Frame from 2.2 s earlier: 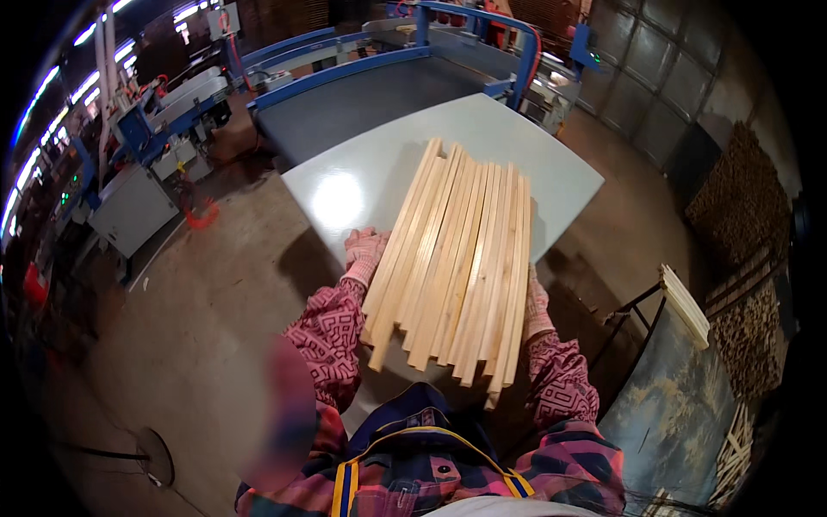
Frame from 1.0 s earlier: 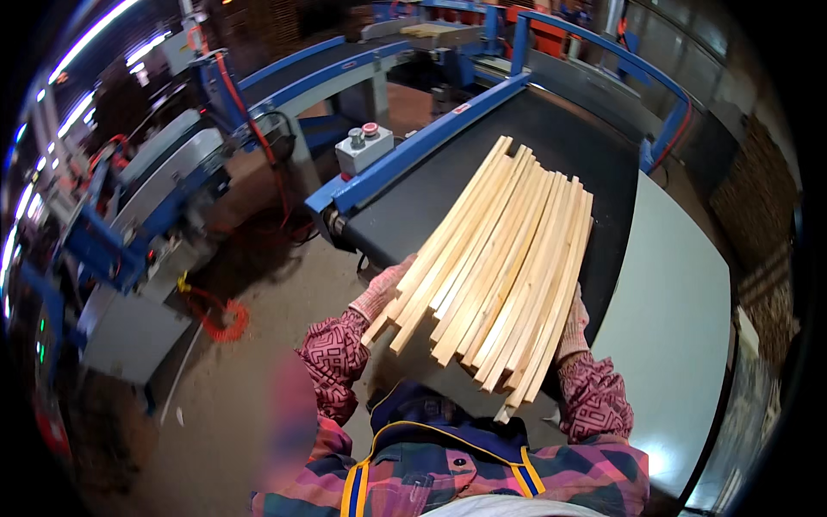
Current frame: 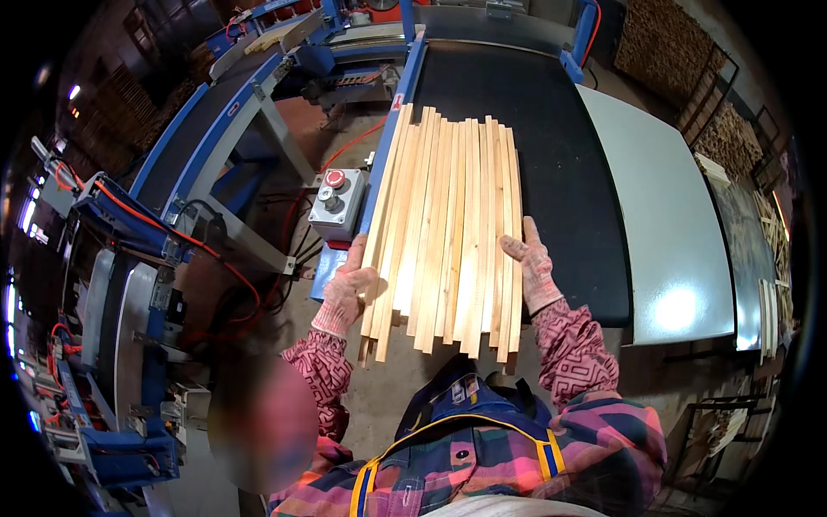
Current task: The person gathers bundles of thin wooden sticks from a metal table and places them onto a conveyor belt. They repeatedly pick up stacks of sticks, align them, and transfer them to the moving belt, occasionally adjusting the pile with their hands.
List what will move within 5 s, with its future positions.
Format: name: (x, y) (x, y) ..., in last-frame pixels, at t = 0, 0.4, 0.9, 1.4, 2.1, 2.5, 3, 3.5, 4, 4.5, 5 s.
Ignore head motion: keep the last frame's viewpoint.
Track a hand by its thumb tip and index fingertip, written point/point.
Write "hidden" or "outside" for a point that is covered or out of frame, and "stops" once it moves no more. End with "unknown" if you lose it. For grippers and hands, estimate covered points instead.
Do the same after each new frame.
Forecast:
large bundle of wooden sticks: (446, 233) (450, 236) (467, 237) (462, 241) (462, 239) (454, 226) (440, 217) stops
left hand: (376, 271)/(371, 242) (389, 251)/(376, 223) (425, 266)/(407, 227) (471, 253)/(446, 229) (469, 228)/(449, 208) (470, 225)/(452, 201) (676, 273)/(672, 251) (687, 215)/(679, 204) (667, 187)/(658, 177) (668, 163)/(660, 153) (682, 158)/(680, 149)
right hand: (503, 237)/(524, 223) (492, 245)/(521, 218) (533, 259)/(530, 216) (562, 267)/(565, 259) (554, 290)/(569, 269) (617, 381)/(622, 372) (686, 388)/(685, 383) (727, 341)/(727, 338) (722, 281)/(720, 281) (700, 203)/(697, 206) (699, 194)/(702, 199)

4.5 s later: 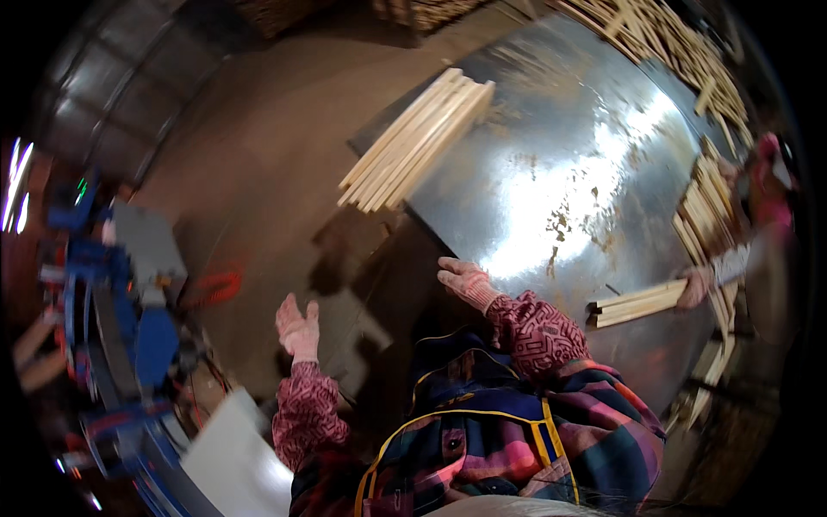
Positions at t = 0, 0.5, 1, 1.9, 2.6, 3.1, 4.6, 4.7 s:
medium bundle of wooden sticks: (416, 140) (416, 140) (417, 126) (423, 150) (437, 202) (341, 355) (347, 348) (347, 348)
small bunch of wooden sticks: (640, 302) (640, 302) (647, 292) (452, 159) hidden hidden hidden hidden
left hand: (312, 306)/(289, 298) (355, 176)/(343, 149) (389, 185)/(382, 138) (379, 173)/(377, 162) (448, 276)/(399, 242) (436, 403)/(366, 424) (397, 500)/(362, 481) (397, 497)/(357, 483)
right hand: (441, 274)/(443, 262) (434, 222)/(453, 211) (609, 294)/(618, 312) (435, 203)/(465, 194) (482, 246)/(493, 221) (407, 333)/(375, 308) (338, 464)/(330, 445) (335, 469)/(329, 449)

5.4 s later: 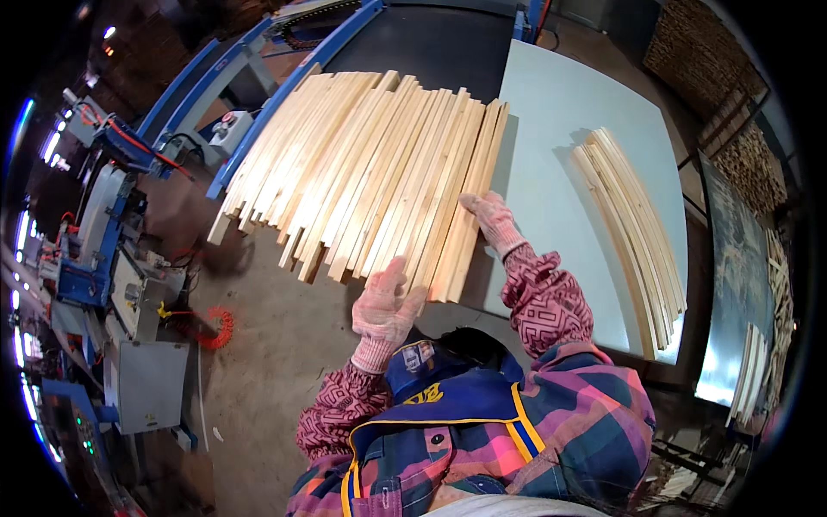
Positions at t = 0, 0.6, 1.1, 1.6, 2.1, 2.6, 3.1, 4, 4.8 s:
medium bundle of wooden sticks: (636, 235) (636, 235) (636, 235) (636, 235) (590, 243) (509, 272) (473, 297) (487, 254) (487, 254)
small bunch of wooden sticks: (470, 200) (451, 205) hidden hidden hidden hidden hidden hidden hidden
single wooden stick: hidden (376, 141) (538, 256) (528, 261) (566, 253) hidden hidden hidden hidden
left hand: (422, 294)/(397, 262) (380, 216)/(378, 182) (254, 139)/(236, 124) (235, 136)/(219, 125) (387, 255)/(388, 220) (462, 315)/(459, 285) (441, 327)/(431, 294) (638, 464)/(653, 453) (707, 407)/(708, 395)
right hand: (462, 202)/(477, 205) (457, 188)/(483, 182) (519, 286)/(548, 261) (523, 285)/(544, 280) (567, 278)/(583, 265) (535, 304)/(545, 300) (492, 338)/(510, 325) (586, 450)/(588, 442) (688, 439)/(689, 438)

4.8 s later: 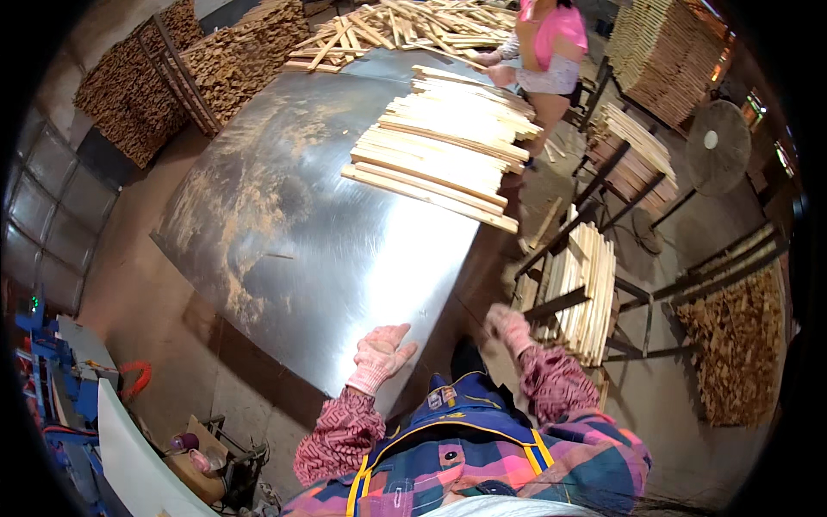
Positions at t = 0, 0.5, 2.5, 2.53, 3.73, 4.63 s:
wide batch of wooden sticks: (433, 165) (435, 162) (477, 156) (477, 156) (440, 153) (406, 159)
left hand: (414, 347)/(402, 327) (446, 281)/(429, 278) (536, 322)/(531, 318) (540, 319)/(534, 315) (439, 197)/(409, 206) (384, 201)/(355, 206)
right hand: (488, 324)/(488, 317) (461, 149)/(458, 120) (605, 322)/(608, 332) (606, 319)/(609, 328) (532, 137)/(540, 155) (472, 146)/(488, 151)

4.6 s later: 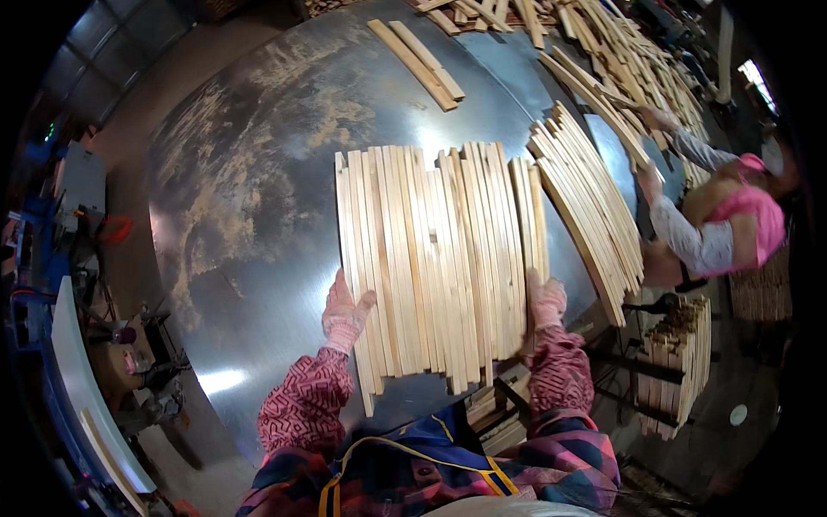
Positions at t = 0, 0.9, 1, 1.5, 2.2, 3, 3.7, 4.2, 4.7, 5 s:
wide batch of wooden sticks: (433, 265) (336, 249) (336, 240) (335, 263) (302, 361) (300, 361) (323, 367) (311, 363) stops
few short wooden sticks: (417, 63) (427, 126) (423, 190) (422, 217) (398, 328) (405, 334) (598, 471) (536, 493) (525, 504) hidden
left hand: (371, 297)/(337, 273) (277, 303)/(244, 309) (277, 302)/(243, 307) (280, 304)/(249, 303) (263, 390)/(230, 377) (433, 397)/(402, 368) (418, 461)/(425, 445) (409, 516)/(416, 506) (407, 514)/(410, 502) (312, 457)/(302, 441)
right hand: (538, 279)/(551, 291) (458, 196)/(468, 172) (458, 266)/(460, 239) (417, 240)/(458, 228) (409, 361)/(435, 334) (415, 357)/(429, 339) (568, 478)/(571, 475) (509, 502)/(505, 505) (557, 484)/(560, 476) (499, 424)/(505, 407)

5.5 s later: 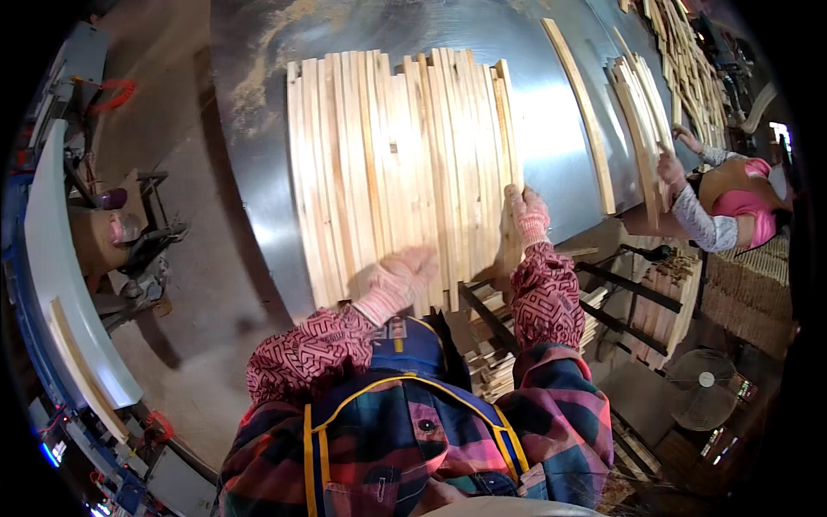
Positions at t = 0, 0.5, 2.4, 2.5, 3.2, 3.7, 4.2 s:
wide batch of wooden sticks: (403, 181) (452, 178) (480, 186) (481, 186) (483, 186) (438, 183) (357, 181)
left hand: (422, 274)/(418, 262) (449, 319)/(438, 310) (414, 222)/(417, 194) (422, 221)/(421, 194) (467, 210)/(427, 181) (399, 225)/(349, 173) (313, 196)/(286, 166)
right hand: (507, 187)/(521, 187) (515, 188)/(521, 178) (554, 218)/(547, 192) (555, 215)/(546, 191) (535, 203)/(553, 177) (504, 230)/(512, 190) (425, 167)/(424, 167)

